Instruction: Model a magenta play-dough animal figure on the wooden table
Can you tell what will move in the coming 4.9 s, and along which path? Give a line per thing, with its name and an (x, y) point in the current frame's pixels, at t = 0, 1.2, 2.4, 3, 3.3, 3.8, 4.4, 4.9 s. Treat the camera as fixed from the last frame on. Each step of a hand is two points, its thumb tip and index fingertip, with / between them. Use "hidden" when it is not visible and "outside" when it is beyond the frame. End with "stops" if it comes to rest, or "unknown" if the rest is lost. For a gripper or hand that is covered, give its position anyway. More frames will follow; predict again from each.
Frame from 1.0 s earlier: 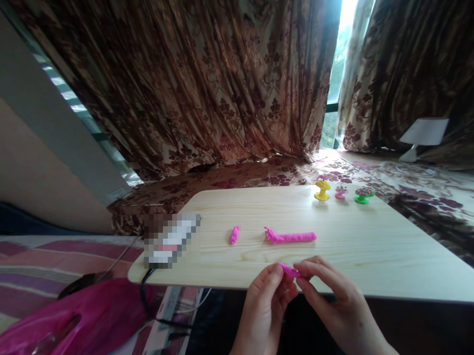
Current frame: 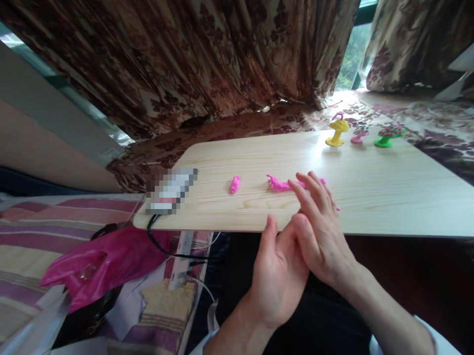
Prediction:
small magenta dough roll (thicker): hidden (306, 223) (292, 235) (294, 222) (296, 222) (294, 225) (297, 228) (305, 228)
left hand: (273, 213)/(315, 204) (308, 218)/(311, 213) (290, 220)/(302, 224) (289, 218)/(288, 213) (297, 225)/(289, 216) (294, 226)/(292, 222) (297, 228)/(295, 226) (295, 223)/(299, 228)
right hand: (293, 217)/(287, 186) (304, 182)/(296, 160) (323, 208)/(293, 208) (308, 236)/(302, 210) (313, 230)/(308, 217) (318, 233)/(311, 218) (322, 231)/(315, 225) (324, 234)/(312, 217)

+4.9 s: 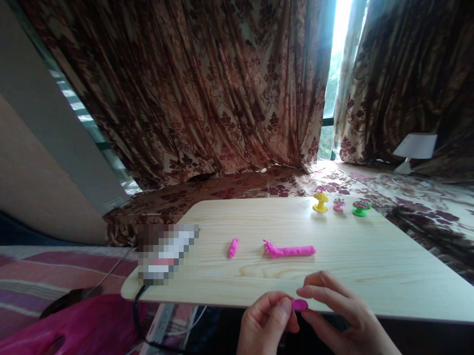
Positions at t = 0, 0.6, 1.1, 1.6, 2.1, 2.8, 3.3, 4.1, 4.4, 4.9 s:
small magenta dough roll (thicker): (297, 305) (297, 301) (297, 306) (299, 304) (298, 307) (297, 306) (296, 306) (267, 274) (266, 273) (268, 269)
small magenta dough roll (thinner): (317, 275) (317, 275) (317, 275) (317, 275) (317, 275) (317, 275) (317, 275) (317, 275) (320, 276) (296, 294)
left hand: (289, 299)/(294, 304) (286, 297)/(293, 310) (287, 296)/(294, 323) (294, 309)/(296, 302) (293, 313)/(298, 305) (292, 310)/(296, 304) (293, 311)/(297, 303) (261, 277)/(267, 271) (262, 276)/(266, 271) (289, 298)/(297, 286)
right hand: (311, 311)/(300, 294) (309, 310)/(301, 293) (305, 310)/(296, 300) (307, 311)/(298, 296) (308, 312)/(299, 299) (309, 313)/(302, 303) (310, 313)/(297, 302) (332, 288)/(324, 277) (329, 276)/(324, 274) (306, 295)/(301, 298)

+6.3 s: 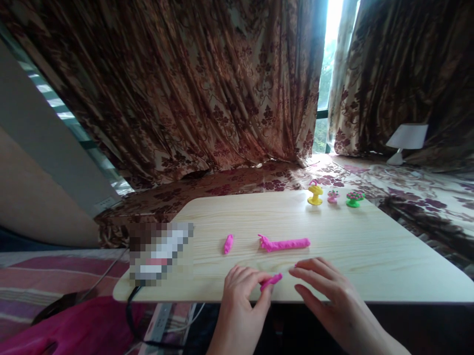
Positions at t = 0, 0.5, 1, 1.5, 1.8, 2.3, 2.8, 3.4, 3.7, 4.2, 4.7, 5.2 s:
small magenta dough roll (thicker): (271, 281) (278, 294) (231, 295) (187, 291) (185, 294) (237, 284) (337, 264) (335, 257) (335, 258) (332, 268) (299, 264) (299, 269)
small magenta dough roll (thinner): (292, 271) (303, 270) (303, 270) (303, 270) (303, 270) (303, 270) (303, 270) (303, 270) (303, 270) (307, 268) (284, 263) (286, 267)
left hand: (270, 283)/(273, 282) (284, 294)/(289, 292) (231, 292)/(236, 305) (187, 289)/(198, 282) (185, 286)/(196, 279) (232, 281)/(239, 279) (275, 271)/(275, 258) (275, 283)/(278, 269) (276, 285)/(278, 270) (310, 268)/(315, 271) (287, 268)/(291, 267) (286, 270)/(292, 269)
right hand: (303, 286)/(289, 273) (293, 295)/(281, 291) (235, 291)/(233, 303) (225, 244)/(224, 251) (225, 255)/(222, 253) (245, 286)/(242, 281) (340, 265)/(331, 261) (345, 276)/(327, 262) (340, 266)/(325, 262) (336, 267)/(328, 265) (302, 264)/(295, 252) (300, 269)/(295, 266)

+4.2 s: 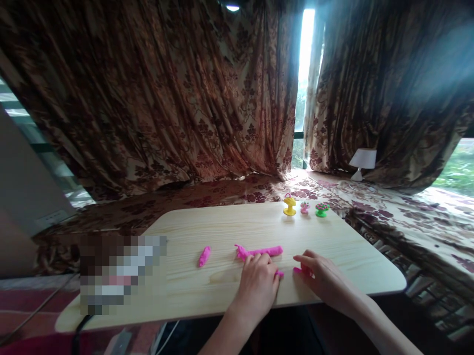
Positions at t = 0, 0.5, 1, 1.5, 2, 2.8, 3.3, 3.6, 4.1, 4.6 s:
small magenta dough roll (thicker): (298, 270) (268, 268) (269, 273) (266, 275) (266, 276) (268, 270) (278, 272) (277, 277) stops
small magenta dough roll (thinner): (279, 274) (258, 272) (260, 276) (261, 276) (261, 277) (258, 274) (252, 279) (257, 282) (257, 281) (249, 271)
left hand: (279, 272)/(283, 275) (258, 273)/(262, 273) (258, 275)/(263, 274) (258, 279)/(263, 275) (258, 280)/(263, 277) (256, 279)/(262, 275) (249, 280)/(259, 281) (257, 284)/(268, 279) (259, 284)/(265, 281) (247, 273)/(257, 270)
right hand: (302, 269)/(295, 268) (271, 268)/(266, 258) (270, 274)/(266, 271) (270, 277)/(264, 270) (271, 278)/(265, 273) (271, 273)/(265, 269) (278, 275)/(267, 273) (278, 281)/(266, 278) (280, 282)/(274, 282) (282, 278)/(281, 279)

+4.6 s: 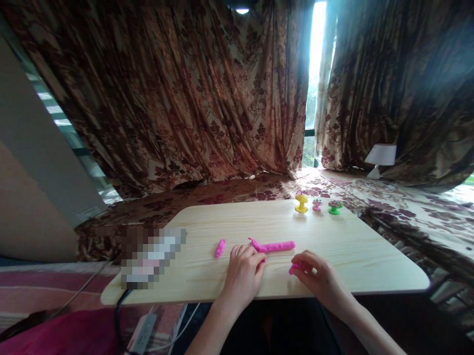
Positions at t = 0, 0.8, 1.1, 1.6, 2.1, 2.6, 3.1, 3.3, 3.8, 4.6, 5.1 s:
small magenta dough roll (thicker): (293, 268) (288, 283) (290, 284) (269, 278) (269, 279) (269, 279) (269, 280) (268, 284) (242, 265) (236, 260) (236, 260)
small magenta dough roll (thinner): (264, 259) (262, 263) (262, 263) (262, 263) (262, 263) (262, 263) (262, 263) (262, 263) (262, 263) (254, 270) hidden
left hand: (262, 262)/(271, 260) (284, 285)/(288, 284) (284, 290)/(289, 285) (272, 276)/(278, 268) (239, 263)/(279, 260) (236, 265)/(269, 255) (267, 278)/(268, 266) (266, 277)/(271, 269) (250, 264)/(251, 258) (251, 270)/(260, 266) (248, 269)/(264, 264)
right hand: (295, 268)/(294, 269) (296, 286)/(292, 287) (298, 290)/(292, 280) (279, 278)/(268, 257) (258, 301)/(246, 263) (251, 314)/(239, 274) (277, 268)/(264, 253) (279, 273)/(269, 270) (281, 258)/(272, 254) (262, 273)/(259, 275) (259, 287)/(243, 262)

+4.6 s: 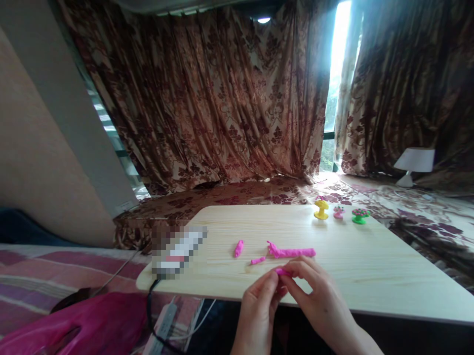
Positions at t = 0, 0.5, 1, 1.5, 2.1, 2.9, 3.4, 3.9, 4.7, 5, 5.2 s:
small magenta dough roll (thinner): (281, 272) hidden hidden hidden (286, 285) (287, 288) (287, 291) (294, 292) (287, 292) (288, 284) (290, 285)
left hand: (275, 272)/(284, 269) (272, 271)/(289, 267) (261, 265)/(294, 260) (261, 267)/(292, 261) (285, 280)/(292, 277) (286, 278)/(293, 284) (286, 281)/(292, 286) (290, 283)/(301, 294) (289, 283)/(294, 287) (287, 281)/(289, 280) (287, 282)/(290, 282)
right hand: (286, 277)/(283, 278) (284, 290)/(268, 263) (281, 299)/(269, 263) (281, 302)/(271, 263) (309, 272)/(289, 255) (308, 284)/(287, 268) (309, 285)/(287, 269) (300, 286)/(288, 285) (304, 293)/(288, 265) (302, 302)/(293, 274) (301, 293)/(293, 286)

